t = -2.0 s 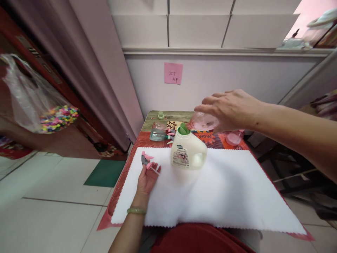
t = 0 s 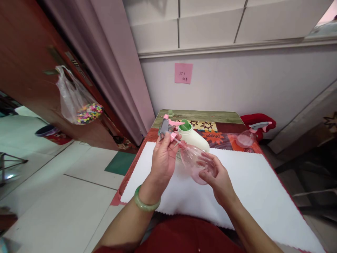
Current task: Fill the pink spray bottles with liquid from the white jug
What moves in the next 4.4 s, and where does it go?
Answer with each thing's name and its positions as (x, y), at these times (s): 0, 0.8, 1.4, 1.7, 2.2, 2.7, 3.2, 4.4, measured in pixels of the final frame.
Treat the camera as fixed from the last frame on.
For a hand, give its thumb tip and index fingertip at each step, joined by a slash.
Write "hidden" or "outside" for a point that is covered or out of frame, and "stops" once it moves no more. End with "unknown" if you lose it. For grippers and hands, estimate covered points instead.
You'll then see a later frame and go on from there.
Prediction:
translucent pink bottle: (198, 164) (203, 167) (203, 174) (204, 179) (194, 179) (192, 171) (195, 173) (186, 179)
pink and grey spray head: (168, 127) (179, 131) (181, 134) (180, 137) (173, 134) (167, 132) (168, 134) (165, 137)
left hand: (169, 132)/(170, 134) (181, 139)/(181, 138) (185, 144)/(186, 140) (180, 146)/(189, 147) (170, 143)/(175, 144) (165, 141)/(176, 141) (168, 143)/(178, 141) (160, 149)/(173, 147)
right hand: (198, 170)/(202, 154) (194, 177)/(216, 161) (192, 187)/(214, 163) (218, 171)/(192, 174) (218, 167)/(197, 161) (181, 187)/(202, 159) (182, 183)/(209, 159) (194, 163)/(172, 196)

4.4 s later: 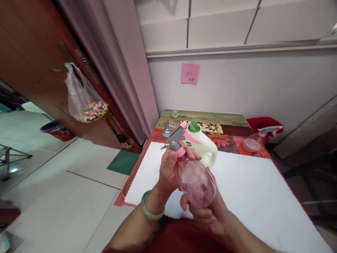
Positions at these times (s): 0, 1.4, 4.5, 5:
translucent pink bottle: (196, 183) (168, 171) (167, 134) (167, 134)
pink and grey spray head: (177, 138) (152, 139) hidden (180, 135)
pink and grey spray head: (269, 131) (269, 131) (271, 125) (286, 119)
left hand: (173, 150)/(185, 149) (165, 181)/(165, 158) unknown
right hand: (205, 166)/(182, 200) (172, 170)/(164, 180) (248, 140)/(269, 143) (246, 139)/(266, 135)

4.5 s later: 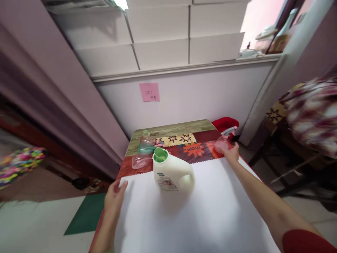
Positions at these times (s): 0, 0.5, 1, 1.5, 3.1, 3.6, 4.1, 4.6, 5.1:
translucent pink bottle: (223, 145) (222, 144) (196, 246) outside (180, 216) (182, 222) (193, 193) (187, 156) (185, 149)
pink and grey spray head: (230, 132) (235, 128) (176, 171) hidden (159, 176) (161, 168) (141, 188) (125, 206) (130, 202)
right hand: (218, 146)/(235, 143) (216, 149)/(230, 140) outside/(174, 230) outside/(156, 251) (171, 249)/(176, 194) outside/(176, 198) (185, 222)/(192, 181) (184, 176)/(184, 148) (183, 169)/(176, 143)

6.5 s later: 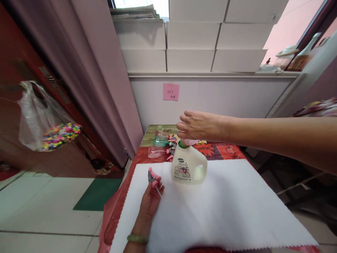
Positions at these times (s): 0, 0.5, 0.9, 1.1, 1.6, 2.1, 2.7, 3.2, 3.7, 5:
translucent pink bottle: (191, 141) (192, 140) (192, 140) (193, 140) (205, 138) (221, 192) (227, 215) (225, 226) (220, 222) (212, 227)
pink and grey spray head: (153, 178) (153, 177) (153, 177) (153, 177) (154, 177) (145, 157) (166, 156) (192, 173) (193, 175) (186, 181)
left hand: (152, 182)/(154, 178) (152, 182)/(154, 179) (151, 182)/(154, 177) (152, 182)/(154, 176) (152, 181)/(154, 176) (144, 165)/(148, 161) (165, 162)/(167, 161) (196, 180)/(189, 178) (200, 183)/(190, 177) (188, 195)/(193, 192)
right hand: (187, 132)/(186, 133) (189, 132)/(185, 134) (187, 134)/(186, 134) (187, 134)/(187, 134) (207, 145)/(196, 130) (216, 202)/(215, 175) (216, 228)/(219, 191) (219, 244)/(213, 192) (212, 235)/(216, 198) outside/(205, 204)

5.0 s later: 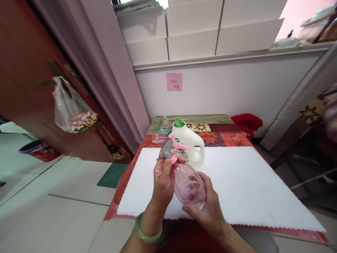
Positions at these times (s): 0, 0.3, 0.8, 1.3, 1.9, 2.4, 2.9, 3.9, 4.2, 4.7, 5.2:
translucent pink bottle: (189, 186) (189, 197) (176, 193) (170, 195) (153, 153) (159, 145) (164, 142) stops
pink and grey spray head: (168, 148) (169, 156) (158, 160) (157, 166) (167, 143) (170, 143) (171, 143) (174, 142) stops
white jug with green spout: (187, 145) (187, 145) (187, 145) (187, 145) (187, 145) (187, 145) (185, 145) (151, 158) (147, 159) (147, 155) (148, 152)
left hand: (169, 158)/(176, 159) (166, 164)/(178, 160) (162, 171)/(165, 166) (163, 182)/(166, 171) (151, 159)/(151, 147) (162, 151)/(163, 139) (185, 156)/(170, 145) (142, 161)/(138, 158) (136, 162)/(133, 160) unknown
right hand: (184, 207)/(193, 175) (205, 183)/(177, 208) (184, 188)/(172, 184) (184, 183)/(164, 200) (174, 199)/(174, 208) (190, 193)/(188, 195) (198, 148)/(197, 145) (210, 181)/(210, 169) (217, 180)/(217, 172) (231, 178)/(239, 165) (242, 178)/(249, 165)

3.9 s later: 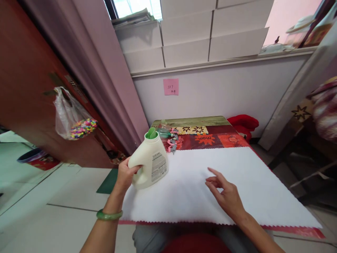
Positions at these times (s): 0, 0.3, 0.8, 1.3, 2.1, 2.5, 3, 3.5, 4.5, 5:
translucent pink bottle: (165, 146) (165, 146) (165, 146) (165, 146) (165, 146) (165, 146) (165, 146) (165, 146) (169, 146) (193, 168)
pink and grey spray head: (173, 146) (173, 146) (173, 146) (173, 146) (173, 146) (173, 146) (173, 146) (173, 146) (183, 150) (211, 171)
right hand: (207, 182)/(207, 170) (214, 181)/(214, 173) (229, 178)/(236, 165) (240, 178)/(246, 165) (218, 152)/(217, 158) (216, 124)/(211, 147) (210, 129)/(206, 150) (187, 155)/(187, 154) (178, 150)/(178, 147) (206, 171)/(207, 173)

